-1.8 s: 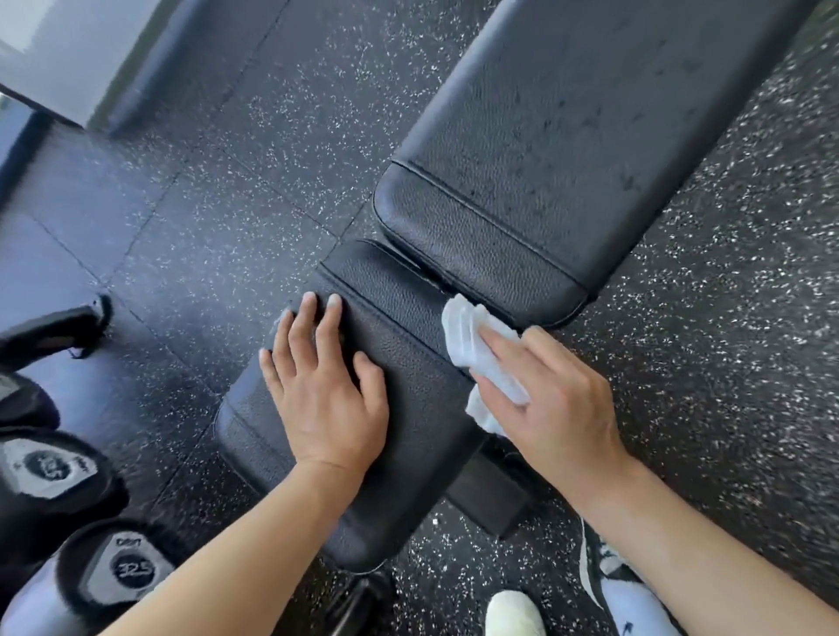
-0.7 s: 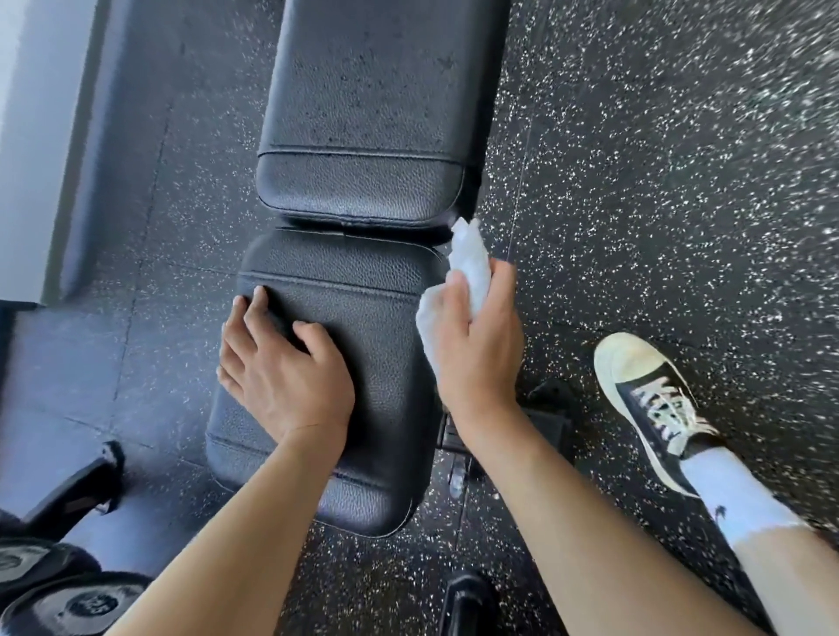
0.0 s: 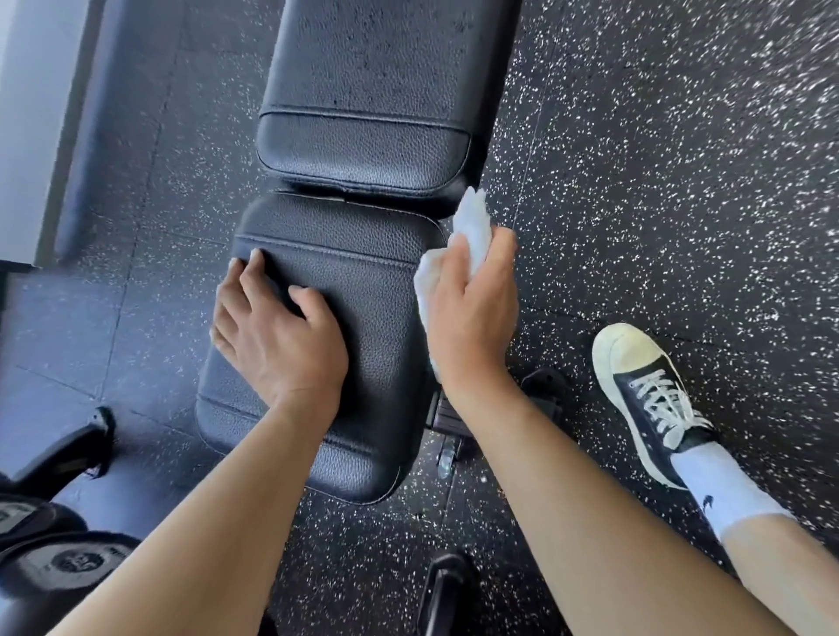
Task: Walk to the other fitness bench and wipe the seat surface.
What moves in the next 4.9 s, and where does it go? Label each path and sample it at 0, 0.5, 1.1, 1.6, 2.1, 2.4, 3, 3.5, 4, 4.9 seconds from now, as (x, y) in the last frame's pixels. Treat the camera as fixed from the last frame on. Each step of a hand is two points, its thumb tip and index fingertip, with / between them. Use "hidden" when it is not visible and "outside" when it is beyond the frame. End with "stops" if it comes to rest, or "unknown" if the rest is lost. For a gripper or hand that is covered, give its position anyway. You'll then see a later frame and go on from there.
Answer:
white cleaning wipe: (461, 252) (368, 246) (344, 261) (231, 238) (263, 234) (239, 217) (215, 136) (366, 129) (237, 148) outside
left hand: (291, 292)/(255, 258) (293, 294)/(256, 259) (299, 296)/(256, 261) (297, 293)/(245, 274) (296, 291)/(243, 272) (288, 284)/(244, 274) (303, 242)/(246, 262) stops
right hand: (462, 240)/(474, 251) (370, 283)/(388, 259) (357, 267)/(347, 240) (241, 248)/(237, 227) (272, 239)/(258, 214) (239, 215)/(232, 206) (218, 132)/(221, 121) (376, 112)/(341, 110) (240, 138)/(228, 133) outside

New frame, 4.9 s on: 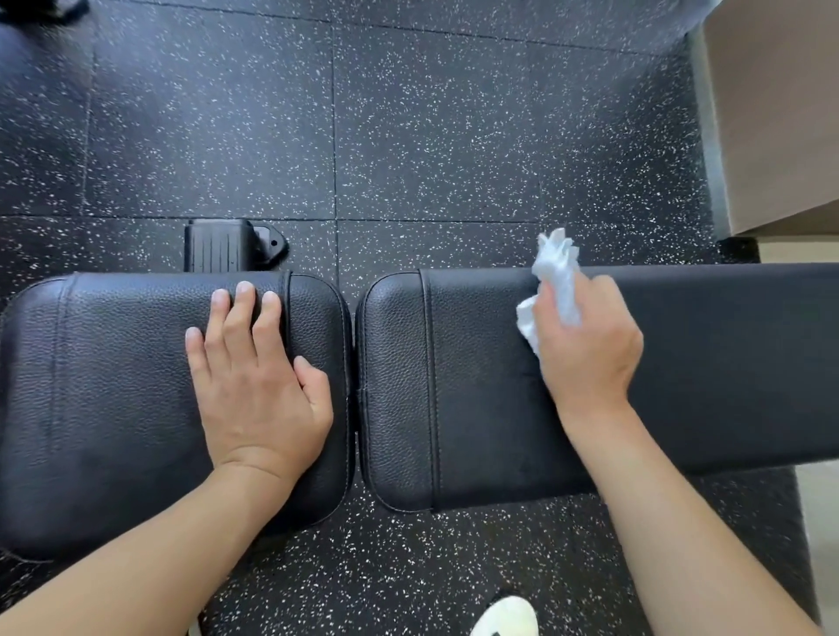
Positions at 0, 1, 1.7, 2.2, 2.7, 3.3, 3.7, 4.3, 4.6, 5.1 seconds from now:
white cleaning wipe: (553, 283) (346, 362) (437, 411) (578, 364) (696, 424) (630, 255) (493, 251) (651, 242) (467, 247) (577, 253)
left hand: (295, 363)/(257, 302) (296, 361)/(263, 299) (417, 362)/(427, 303) (467, 340)/(452, 288) (471, 340)/(450, 287) (467, 340)/(446, 288) (463, 340)/(440, 292) stops
right hand: (554, 286)/(566, 295) (341, 386)/(361, 346) (438, 429)/(458, 379) (572, 390)/(605, 342) (698, 433)/(703, 396) (623, 271)/(644, 241) (498, 263)/(512, 251) (659, 243)/(658, 261) (468, 266)/(488, 262) (579, 247)/(590, 276)

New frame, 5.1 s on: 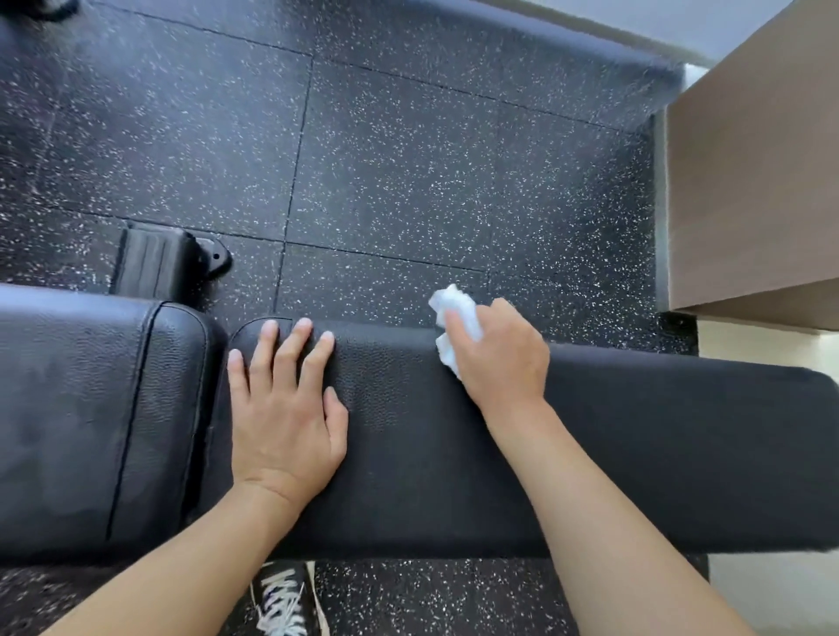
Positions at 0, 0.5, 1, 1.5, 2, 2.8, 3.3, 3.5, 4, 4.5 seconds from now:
white cleaning wipe: (455, 319) (450, 318) (320, 302) (504, 320) (310, 294) (353, 375) (561, 516) (561, 503) (528, 352) (536, 366)
left hand: (325, 391)/(314, 339) (324, 392)/(312, 338) (323, 394)/(310, 340) (326, 395)/(314, 338) (329, 393)/(317, 348) (330, 393)/(317, 331) (467, 445)/(457, 393) (467, 445)/(456, 393) (460, 443)/(452, 391) (458, 443)/(451, 391)
right hand: (453, 315)/(469, 342) (447, 303)/(478, 336) (319, 291)/(355, 314) (499, 306)/(513, 340) (311, 295)/(338, 314) (348, 408)/(361, 380) (574, 532)/(571, 501) (575, 518)/(567, 488) (529, 365)/(545, 347) (539, 377)/(544, 349)

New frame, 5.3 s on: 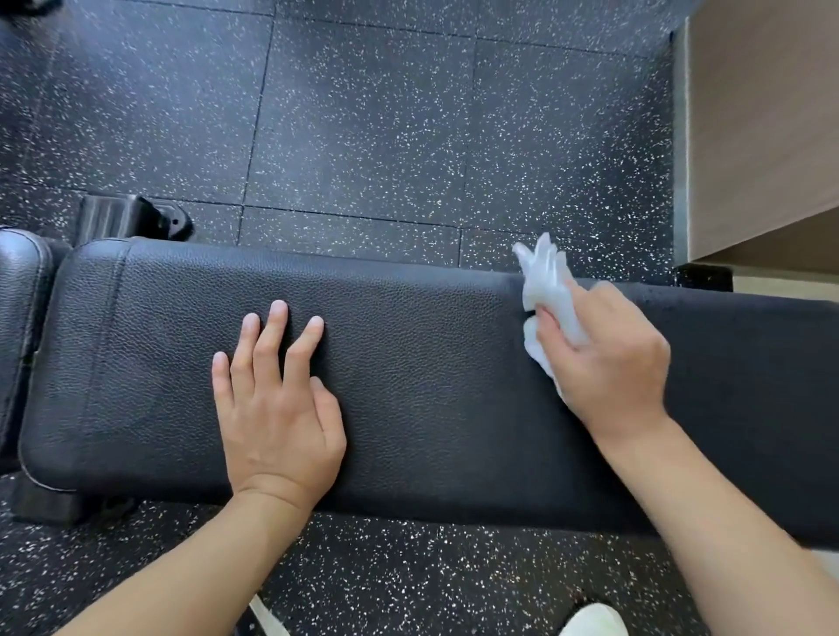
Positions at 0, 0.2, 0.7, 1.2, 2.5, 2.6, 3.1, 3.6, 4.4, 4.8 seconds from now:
white cleaning wipe: (548, 299) (380, 245) (548, 295) (290, 254) (541, 463) (549, 471) (346, 390) (538, 498) (594, 273) (561, 269)
left hand: (314, 382)/(305, 322) (312, 384)/(303, 324) (313, 384)/(303, 322) (312, 381)/(297, 337) (315, 380)/(303, 322) (315, 379)/(304, 320) (324, 372)/(305, 322) (387, 411)/(450, 355) (515, 341)/(504, 282) (512, 341)/(502, 281)
right hand: (554, 304)/(566, 300) (382, 265)/(401, 247) (551, 300)/(556, 293) (294, 290)/(308, 273) (557, 469)/(557, 434) (559, 479)/(559, 448) (358, 413)/(362, 381) (546, 526)/(552, 474) (592, 303)/(604, 284) (567, 297)/(584, 272)

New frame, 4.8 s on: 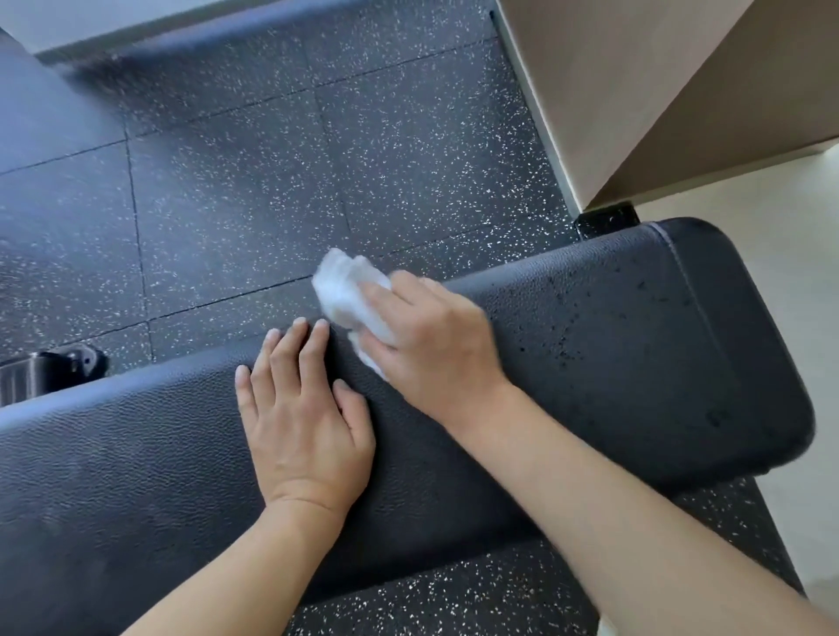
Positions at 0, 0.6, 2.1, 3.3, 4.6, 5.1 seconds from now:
white cleaning wipe: (351, 299) (311, 267) (406, 328) (460, 362) (595, 401) (477, 410)
left hand: (337, 386)/(312, 329) (338, 383)/(312, 332) (338, 382)/(310, 326) (337, 382)/(311, 326) (390, 411)/(426, 354) (396, 406)/(425, 347)
right hand: (370, 324)/(378, 293) (325, 297)/(336, 278) (398, 338)/(423, 304) (460, 351)/(480, 342) (591, 403)/(627, 411) (479, 410)/(508, 417)

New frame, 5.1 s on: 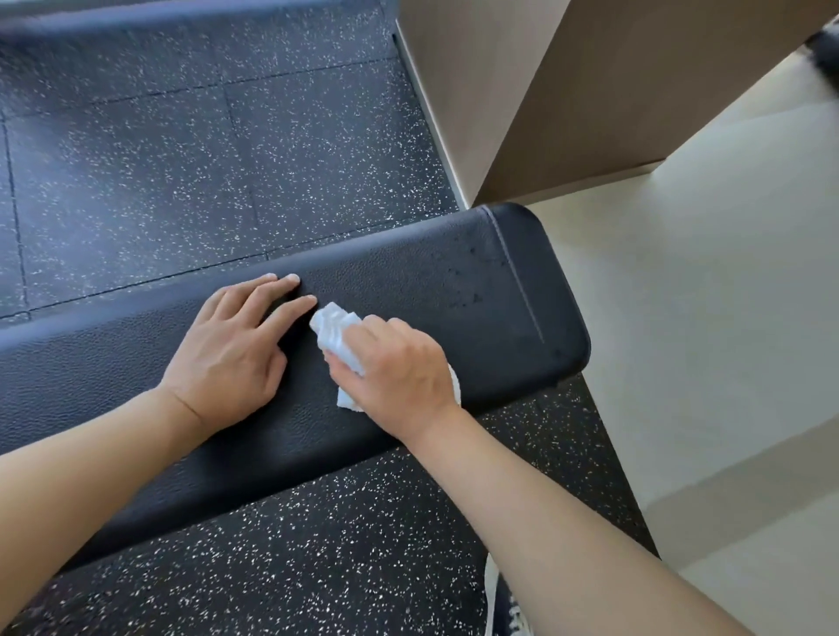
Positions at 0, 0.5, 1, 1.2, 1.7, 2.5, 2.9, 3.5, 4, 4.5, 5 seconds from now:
white cleaning wipe: (340, 344) (448, 353) (451, 258) (406, 193) (431, 368) (475, 335) (497, 203) (535, 317) (414, 204) (330, 231) (402, 218)
left hand: (273, 346)/(302, 300) (353, 281)/(345, 245) (353, 283)/(342, 245) (352, 284)/(341, 243) (352, 283)/(341, 242) (353, 282)/(342, 244) (353, 284)/(342, 245) (354, 284)/(342, 244) (356, 287)/(346, 247) (287, 292)/(283, 261) (227, 282)/(226, 279)
right hand: (341, 343)/(366, 350) (448, 354)/(471, 369) (452, 257)/(471, 264) (403, 188)/(422, 195) (432, 366)/(460, 371) (479, 328)/(504, 343) (494, 197)/(511, 209) (532, 311)/(552, 323) (414, 201)/(432, 202) (320, 231)/(344, 231) (397, 208)/(418, 223)

